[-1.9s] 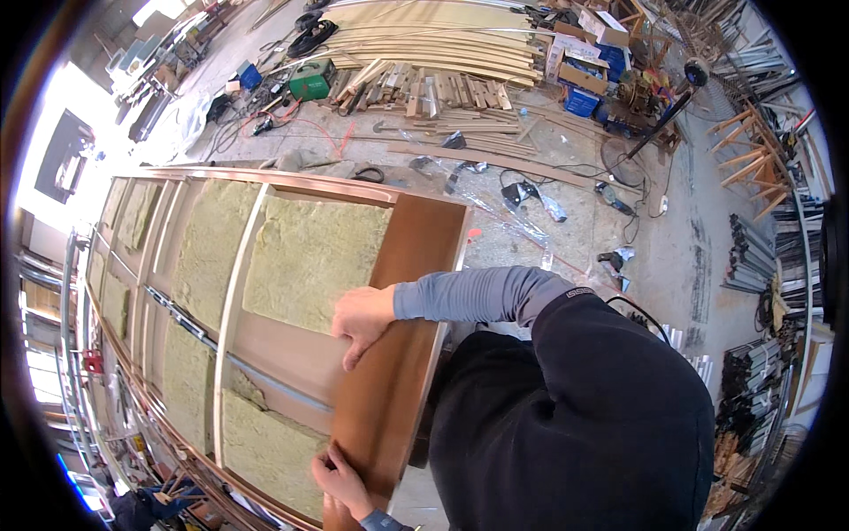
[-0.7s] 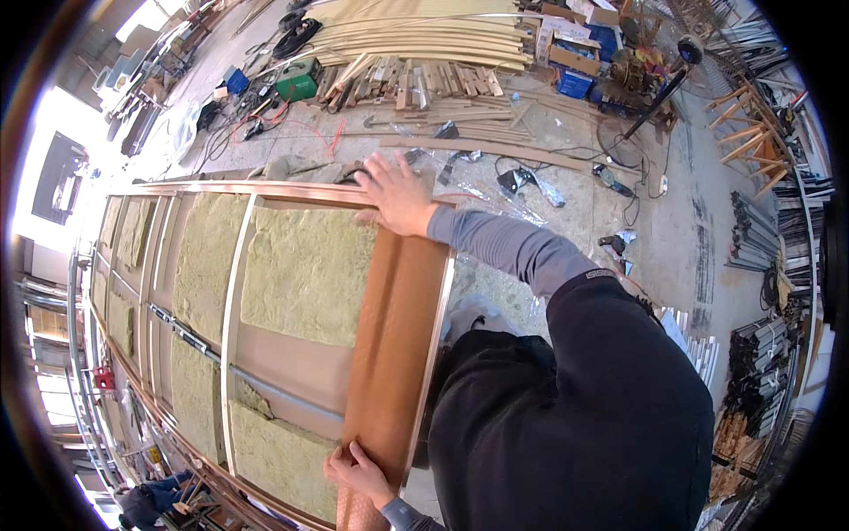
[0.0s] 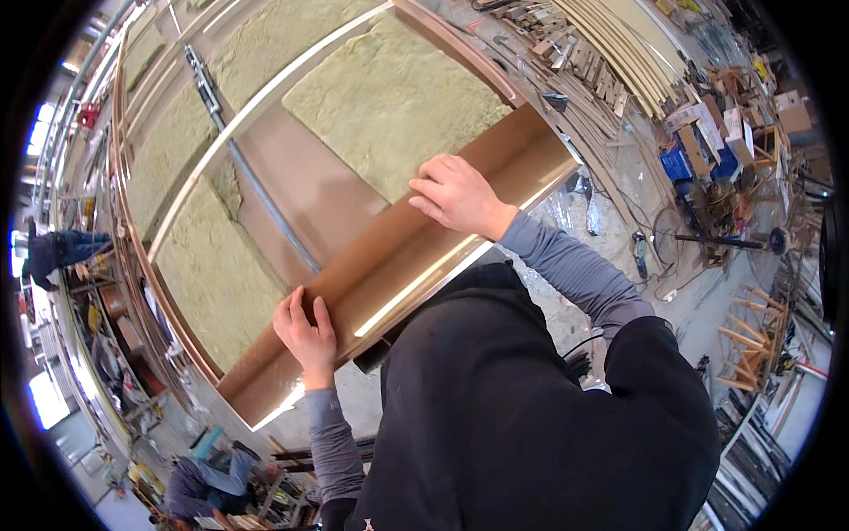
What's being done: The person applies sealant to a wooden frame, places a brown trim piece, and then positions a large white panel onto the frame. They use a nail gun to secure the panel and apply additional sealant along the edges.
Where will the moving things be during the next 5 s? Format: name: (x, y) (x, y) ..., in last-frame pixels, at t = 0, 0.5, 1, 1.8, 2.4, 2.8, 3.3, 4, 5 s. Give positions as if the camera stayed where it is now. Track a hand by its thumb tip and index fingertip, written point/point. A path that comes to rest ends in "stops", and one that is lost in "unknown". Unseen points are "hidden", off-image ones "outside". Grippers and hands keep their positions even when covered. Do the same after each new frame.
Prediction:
wide glossy brown metal panel: (398, 265) (399, 267) (354, 307) (354, 308) (362, 312) stops
left hand: (318, 300)/(300, 287) (326, 303)/(305, 288) (330, 399)/(282, 348) (303, 408)/(260, 353) (317, 412)/(263, 367) (465, 289)/(428, 212) (451, 295)/(428, 222) (517, 221)/(501, 177) (514, 199)/(481, 191)
right hand: (419, 202)/(422, 188) (429, 201)/(426, 184) (376, 258)/(365, 238) (358, 262)/(366, 243) (425, 209)/(427, 179) (502, 142)/(509, 133) (503, 152)/(508, 150) (606, 179)/(610, 175) (479, 132)/(483, 132)

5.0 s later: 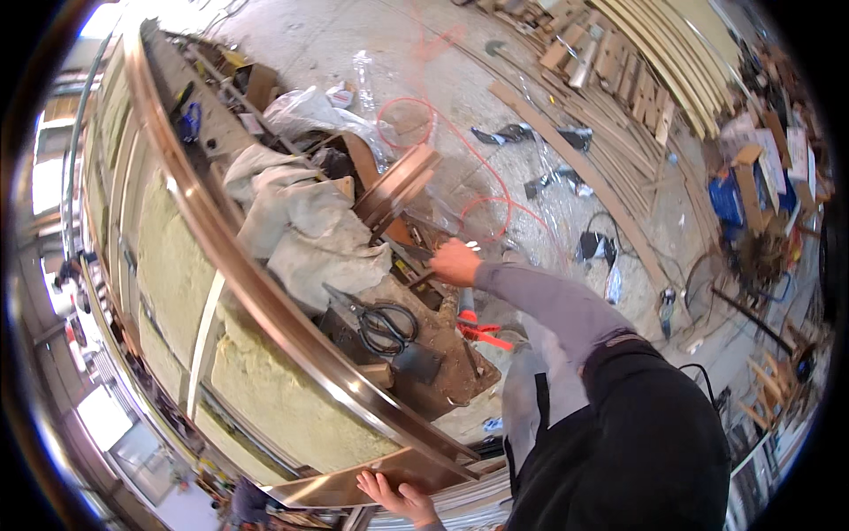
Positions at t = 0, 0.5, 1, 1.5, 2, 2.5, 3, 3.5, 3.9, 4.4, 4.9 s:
short thin copper trim strip: (422, 279) (546, 185) (410, 285) (222, 485) (262, 519) (285, 471) (288, 431) (283, 456) (289, 467) (318, 465) (323, 466)
left hand: (402, 486)/(377, 473) (400, 466)/(373, 464) (373, 480)/(342, 462) (243, 521)/(233, 504) (269, 523)/(257, 518) (283, 486)/(275, 487) (300, 474)/(299, 473) (299, 477)/(298, 477) (301, 489)/(292, 487) (301, 469)/(302, 467) (303, 468)/(307, 466)
right hand: (442, 271)/(449, 268) (699, 229)/(704, 230) (556, 366)/(574, 361) (367, 500)/(383, 498) outside (337, 462)/(339, 456) (314, 440)/(322, 433) (299, 444)/(297, 436) (318, 460)/(326, 454) (324, 475)/(328, 469) (343, 460)/(357, 458)

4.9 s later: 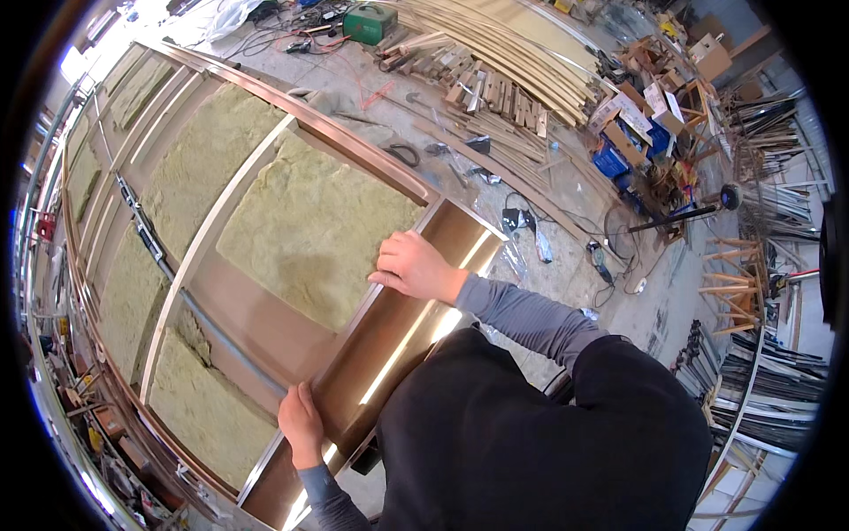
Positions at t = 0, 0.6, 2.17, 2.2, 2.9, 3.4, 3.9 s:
short thin copper trim strip: (338, 342) (330, 357) (297, 411) (298, 411) (294, 419) (346, 355) (358, 331)
left hand: (304, 385)/(306, 395) (307, 408)/(296, 401) (266, 431)/(239, 425) (265, 425)/(236, 419) (275, 451)/(270, 458) (297, 438)/(285, 436) (340, 355)/(329, 365)
right hand: (375, 281)/(391, 272) (378, 285)/(396, 273) (306, 405)/(308, 396) (306, 404)/(308, 396) (309, 404)/(308, 396) (319, 394)/(310, 384) (406, 280)/(405, 263)

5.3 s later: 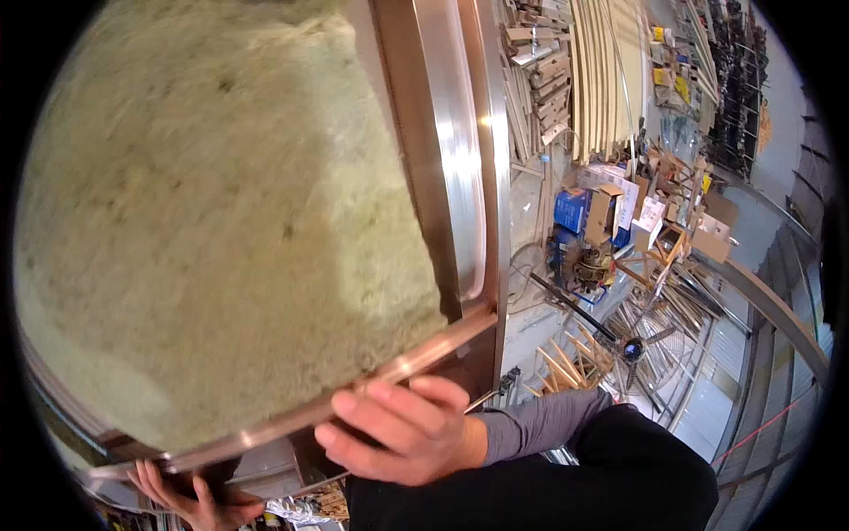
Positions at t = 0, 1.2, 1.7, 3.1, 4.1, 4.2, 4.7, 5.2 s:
short thin copper trim strip: (295, 419) (132, 410) (169, 441) (205, 452) stops
left hand: (264, 504)/(195, 475) (155, 494)/(102, 461) (139, 485)/(119, 481) (187, 503)/(137, 489) (456, 296)/(377, 278) (454, 265)/(378, 258) (477, 271)/(458, 281) (425, 263)/(415, 272)
right hand: (357, 442)/(328, 424) (401, 363)/(421, 317) (408, 383)/(434, 335) (411, 453)/(437, 445) (676, 424)/(674, 412) (682, 390)/(683, 376) (579, 127)/(569, 112) (571, 117)/(560, 102)

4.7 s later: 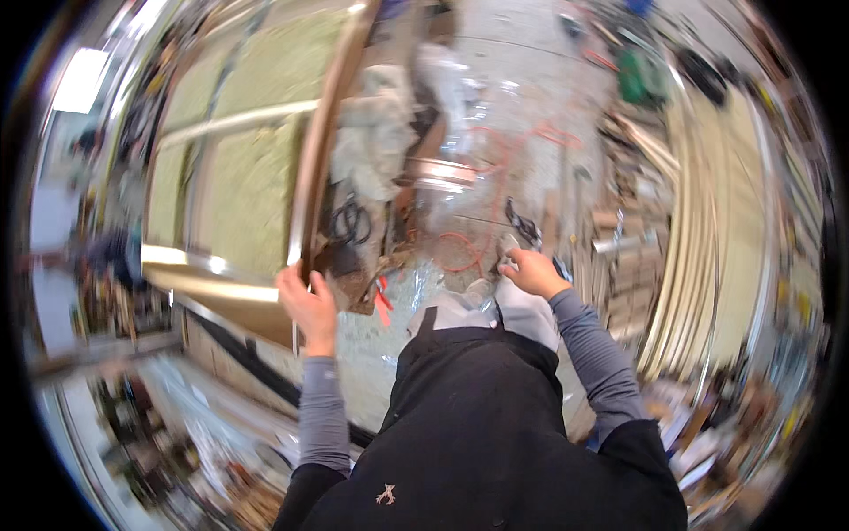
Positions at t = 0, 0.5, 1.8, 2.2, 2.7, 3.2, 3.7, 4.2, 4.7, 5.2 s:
orange caulking gun with blue tube: (382, 299) hidden (573, 151) (628, 27) outside (377, 19) (330, 24) (316, 8) (342, 11) (405, 37)
left hand: (318, 284)/(301, 272) (347, 307)/(348, 314) (674, 167)/(669, 145) (470, 69)/(451, 62) outside (310, 36)/(319, 37) (278, 62)/(286, 55) (262, 55)/(271, 50) (281, 59)/(288, 49) (312, 62)/(318, 56)
right hand: (501, 271)/(507, 260) (514, 267)/(519, 255) (615, 181)/(609, 171) (661, 84)/(658, 63) outside outside outside outside outside outside

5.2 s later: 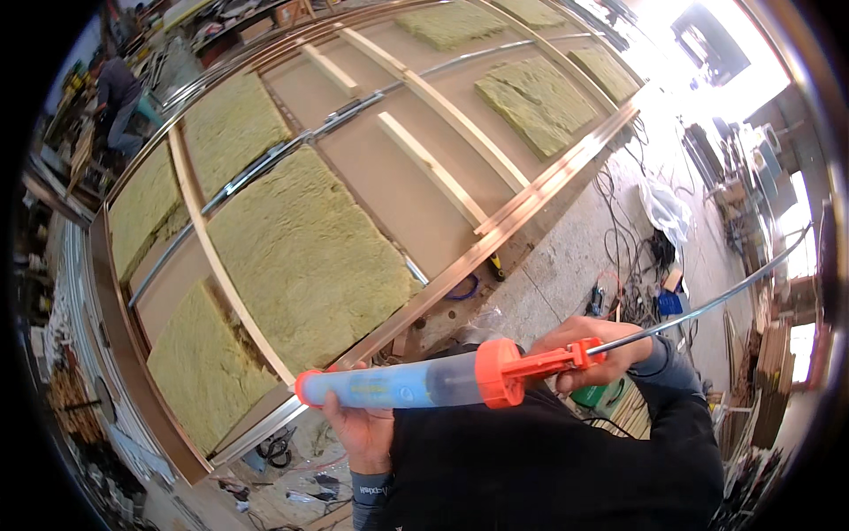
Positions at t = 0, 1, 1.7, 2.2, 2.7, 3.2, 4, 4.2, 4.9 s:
orange caulking gun with blue tube: (431, 382) (403, 442) (344, 449) (315, 450) (315, 450) (315, 450) hidden hidden hidden
long thin copper trim strip: (564, 162) (564, 162) (564, 162) (564, 162) (564, 162) (564, 162) (586, 156) (598, 133) (611, 131)
left hand: (323, 395)/(335, 368) (434, 486)/(408, 491) outside (288, 484)/(289, 479) (271, 466)/(269, 463) (284, 478)/(279, 477) (338, 312)/(325, 310) (392, 257)/(375, 254) (347, 254)/(327, 255)
right hand: (557, 399)/(530, 373) (498, 396)/(474, 397) (420, 524)/(400, 512) (471, 345)/(476, 348) (518, 387)/(522, 392) (511, 346)/(513, 344) (518, 210)/(517, 204) (530, 186)/(528, 180) (555, 158)/(559, 155)

